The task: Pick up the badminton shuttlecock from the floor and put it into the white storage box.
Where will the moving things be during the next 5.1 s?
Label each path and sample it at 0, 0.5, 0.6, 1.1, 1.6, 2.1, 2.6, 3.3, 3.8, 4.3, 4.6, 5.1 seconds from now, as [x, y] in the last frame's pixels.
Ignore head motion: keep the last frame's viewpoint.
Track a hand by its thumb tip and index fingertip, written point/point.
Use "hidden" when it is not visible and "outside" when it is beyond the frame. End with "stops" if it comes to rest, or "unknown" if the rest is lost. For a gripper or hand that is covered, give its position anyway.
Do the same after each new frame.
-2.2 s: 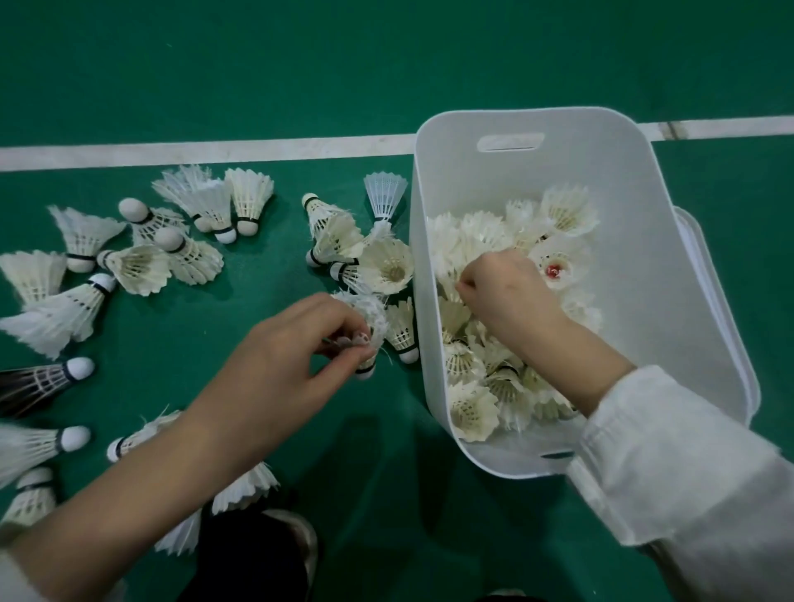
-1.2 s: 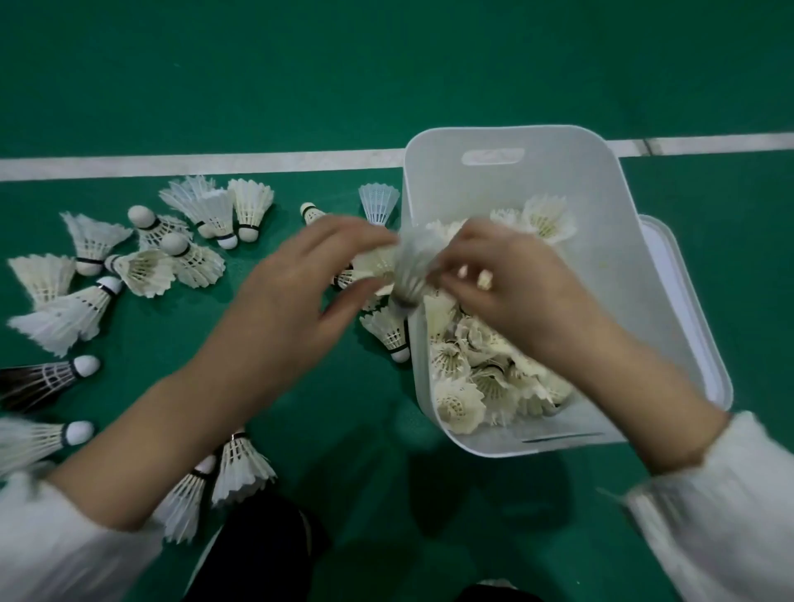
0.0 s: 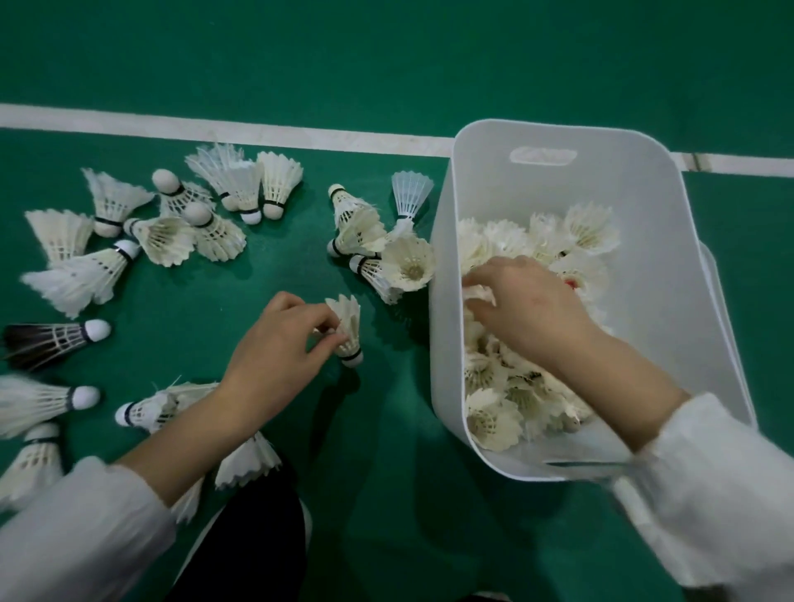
cream feather shuttlecock: [346, 329] [273, 309] [260, 309] [208, 336] [95, 504] [161, 459] [282, 399] [405, 430] [413, 426] [481, 320] [463, 304] [554, 292]
cream feather shuttlecock: [407, 263] [399, 253] [401, 258] [270, 295] [269, 349] [253, 319] [600, 267] [474, 361] [493, 359] stops
cream feather shuttlecock: [193, 396] [193, 396] [193, 396] [193, 396] [189, 401] [207, 327] [411, 248] [515, 308] [513, 306] [478, 404] [474, 407] [491, 416]
left hand: [347, 330]/[339, 332] [274, 308]/[264, 310] [256, 308]/[248, 310] [216, 302]/[208, 309] [178, 400]/[157, 431] [183, 349]/[193, 353] [376, 276]/[385, 278] [491, 346]/[490, 334] [516, 350]/[510, 331] [489, 322]/[466, 298] [458, 339]/[450, 338] [543, 313]/[530, 301]
right hand: [469, 286]/[459, 272] [358, 295]/[366, 278] [368, 298]/[378, 279] [283, 305]/[289, 316] [290, 367]/[285, 382] [256, 321]/[270, 332] [636, 296]/[647, 306] [502, 370]/[485, 367] [507, 344]/[495, 323] [502, 429]/[481, 418] [495, 434]/[470, 421] [563, 331]/[552, 284]

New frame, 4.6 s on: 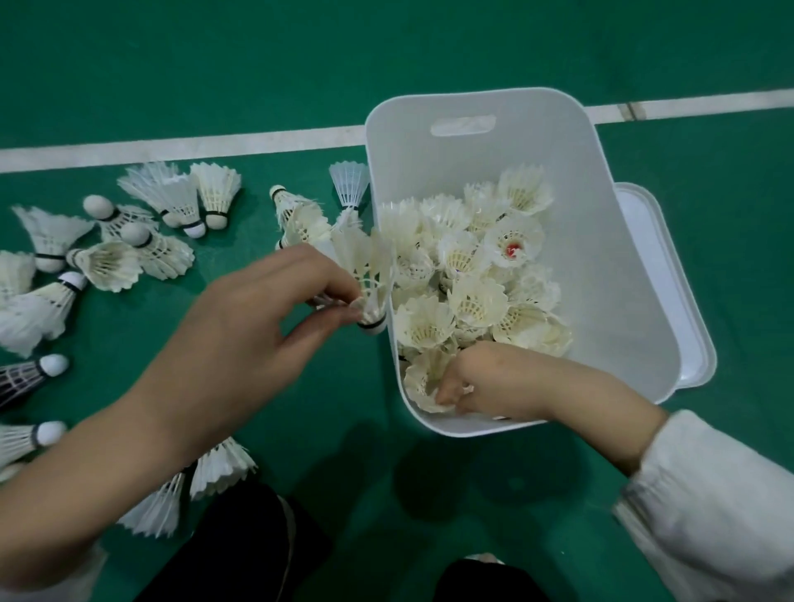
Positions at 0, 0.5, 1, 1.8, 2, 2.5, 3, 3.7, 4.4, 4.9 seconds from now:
cream feather shuttlecock: [363, 276] [435, 248] [546, 252] [530, 290] hidden hidden hidden hidden hidden hidden
white feather shuttlecock: [223, 467] [223, 467] [223, 467] [223, 467] [223, 467] [234, 448] [158, 421] [191, 398] [165, 396] [236, 224]
white feather shuttlecock: [156, 506] [156, 506] [156, 506] [156, 506] [156, 506] [156, 506] [156, 506] [156, 506] [165, 510] [204, 328]
left hand: [364, 309]/[357, 309] [429, 270]/[422, 262] [329, 315]/[329, 319] [266, 402]/[263, 402] [224, 435]/[222, 414] [233, 491]/[235, 416] [147, 416]/[180, 407] [98, 473]/[75, 471] [103, 565]/[99, 525] [153, 292]/[160, 291]
right hand: [450, 400]/[428, 393] [448, 284]/[430, 240] [559, 268]/[551, 277] [530, 289]/[530, 262] [344, 350]/[357, 338] [224, 465]/[234, 438] [192, 439]/[177, 397] [194, 414]/[207, 409] [180, 406]/[196, 400] [321, 234]/[337, 234]

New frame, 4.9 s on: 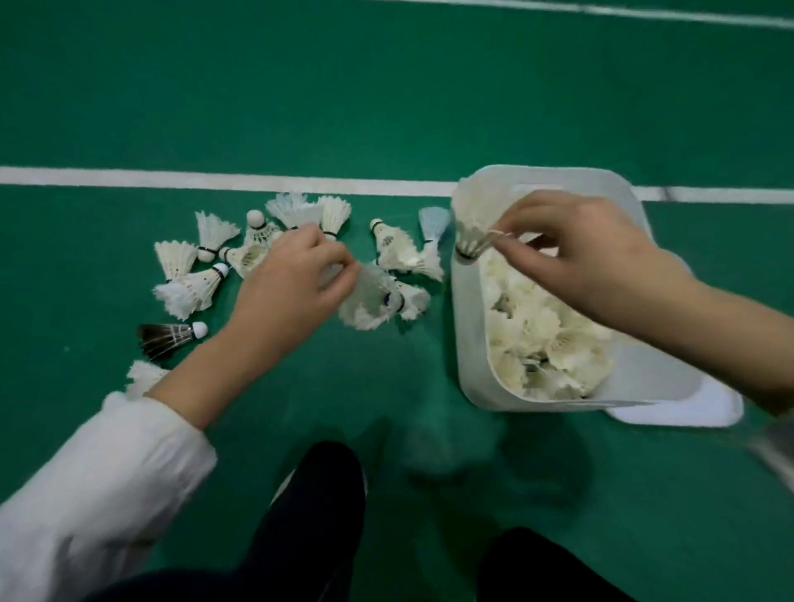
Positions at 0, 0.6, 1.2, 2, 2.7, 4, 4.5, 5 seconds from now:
white feather shuttlecock: [478, 218] [564, 361] [609, 370] [609, 370] [609, 370] hidden hidden hidden
frayed white shuttlecock: hidden hidden hidden [541, 294] [553, 309] hidden hidden hidden
white feather shuttlecock: [370, 298] [589, 281] [588, 305] [601, 384] [628, 377] hidden hidden hidden
left hand: [358, 266]/[352, 268] [591, 236]/[575, 251] [596, 263]/[577, 271] [558, 309]/[553, 306] [572, 327]/[559, 330] [301, 343]/[304, 340] [133, 421]/[102, 435] [156, 433]/[121, 443]
right hand: [493, 235]/[488, 240] [559, 383]/[551, 383] [638, 286]/[621, 284] [612, 355]/[598, 357] [629, 322]/[614, 301] [504, 304]/[494, 301] [243, 382]/[241, 377] [140, 388]/[115, 375]

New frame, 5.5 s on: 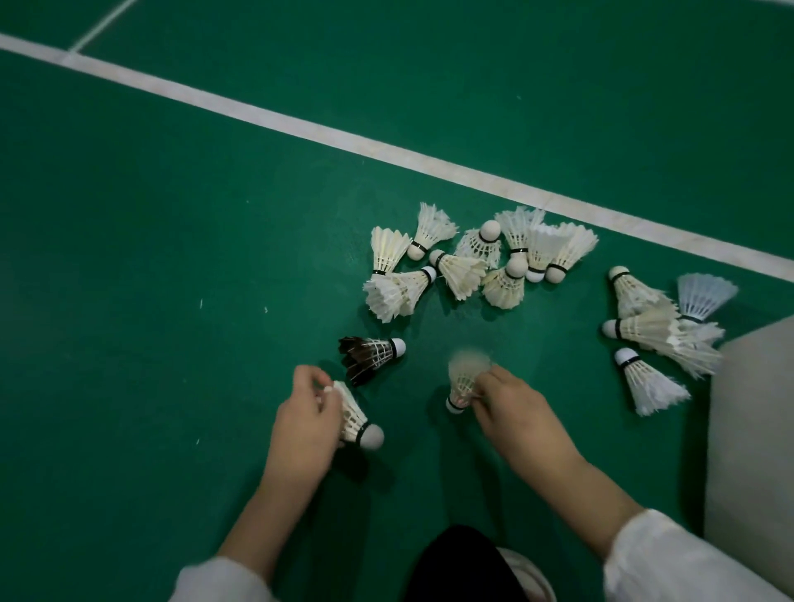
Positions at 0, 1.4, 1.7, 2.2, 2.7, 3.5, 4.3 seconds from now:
white feather shuttlecock: [354, 418] outside outside outside outside outside outside
white feather shuttlecock: [466, 379] outside outside outside stops
black feather shuttlecock: [368, 356] outside outside outside outside outside outside
left hand: [329, 389]/[333, 383] outside outside outside outside outside [684, 406]/[667, 375]
right hand: [473, 393]/[475, 396] outside outside outside outside outside outside

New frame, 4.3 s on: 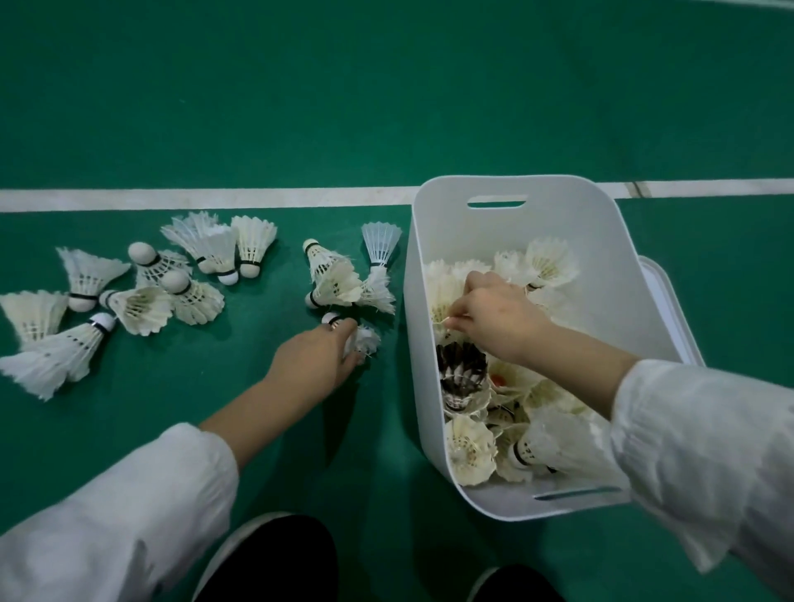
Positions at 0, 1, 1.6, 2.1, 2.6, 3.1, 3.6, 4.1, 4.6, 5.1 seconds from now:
frayed white shuttlecock: [354, 336] [250, 340] [288, 345] [291, 351] [239, 368] [252, 365] [252, 366] [236, 356] [220, 346] [220, 346]
cream feather shuttlecock: [195, 299] [195, 299] [211, 337] [251, 377] [83, 481] [93, 428] [82, 474] [196, 459] [170, 460] [199, 453]
ragged white shuttlecock: [43, 366] [43, 366] [43, 366] [43, 366] [43, 366] [37, 366] [71, 373] [198, 339] [227, 339] [325, 243]
white feather shuttlecock: [86, 338] [86, 338] [86, 338] [86, 338] [86, 338] [88, 348] [128, 379] [228, 380] [174, 364] [250, 333]
left hand: [362, 347]/[351, 324] [216, 329]/[223, 337] [196, 356]/[178, 349] [215, 400]/[223, 382] [43, 417]/[32, 425] [27, 378]/[40, 383] [55, 391]/[65, 385] [180, 380]/[190, 375] [140, 376]/[150, 371] [228, 355]/[230, 353]
right hand: [440, 317]/[443, 313] [248, 366]/[253, 365] [284, 358]/[286, 357] [287, 372]/[288, 374] [235, 379]/[243, 388] [255, 377]/[256, 379] [255, 380]/[257, 384] [195, 362]/[198, 365] [220, 366]/[220, 372] [332, 249]/[337, 265]

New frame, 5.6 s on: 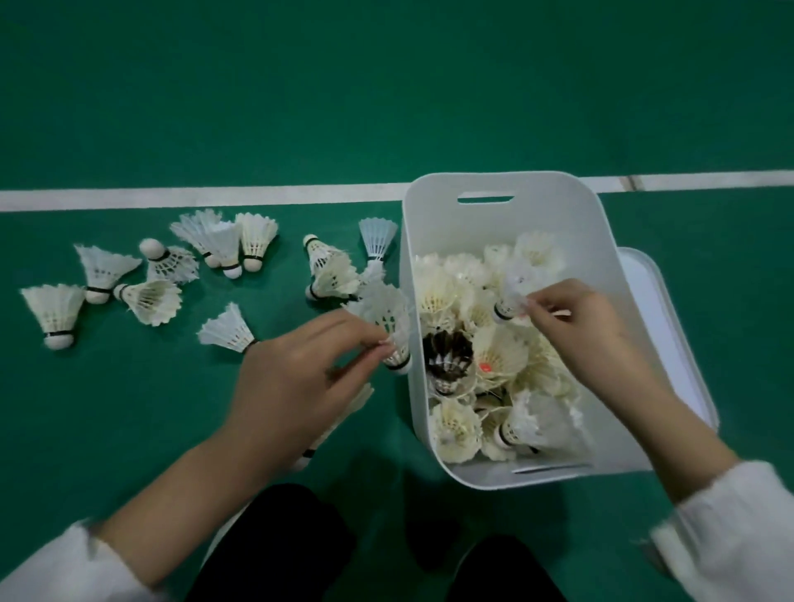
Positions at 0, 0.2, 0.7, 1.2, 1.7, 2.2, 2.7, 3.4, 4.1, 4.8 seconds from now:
frayed white shuttlecock: [228, 330] [228, 330] [228, 330] [228, 330] [228, 330] [228, 330] [228, 330] [254, 350] [240, 352] [201, 356]
cream feather shuttlecock: [337, 422] [356, 419] [360, 418] [363, 379] [345, 271] [373, 271] [460, 256] hidden hidden hidden
ragged white shuttlecock: [521, 285] [489, 296] hidden hidden hidden hidden hidden hidden hidden hidden
white feather shuttlecock: [386, 324] [402, 321] [407, 324] [421, 299] [479, 273] hidden hidden hidden hidden hidden
cream feather shuttlecock: [150, 300] [150, 300] [150, 300] [150, 300] [150, 300] [150, 300] [150, 300] [150, 300] [151, 295] [117, 382]
left hand: [394, 341]/[390, 342] [414, 347]/[408, 346] [421, 348]/[413, 349] [410, 314]/[407, 283] [350, 303]/[350, 290] [362, 281]/[360, 276] [250, 322]/[235, 291] [252, 353]/[251, 350] [118, 342]/[156, 292] [55, 349]/[59, 348]
right hand: [523, 297]/[519, 303] [495, 306]/[493, 313] [434, 359]/[408, 306] [439, 303]/[437, 302] [482, 268]/[483, 280] [389, 293]/[385, 256] [478, 255]/[482, 257] [385, 302]/[374, 284] [257, 356]/[257, 358] [212, 359]/[214, 367]

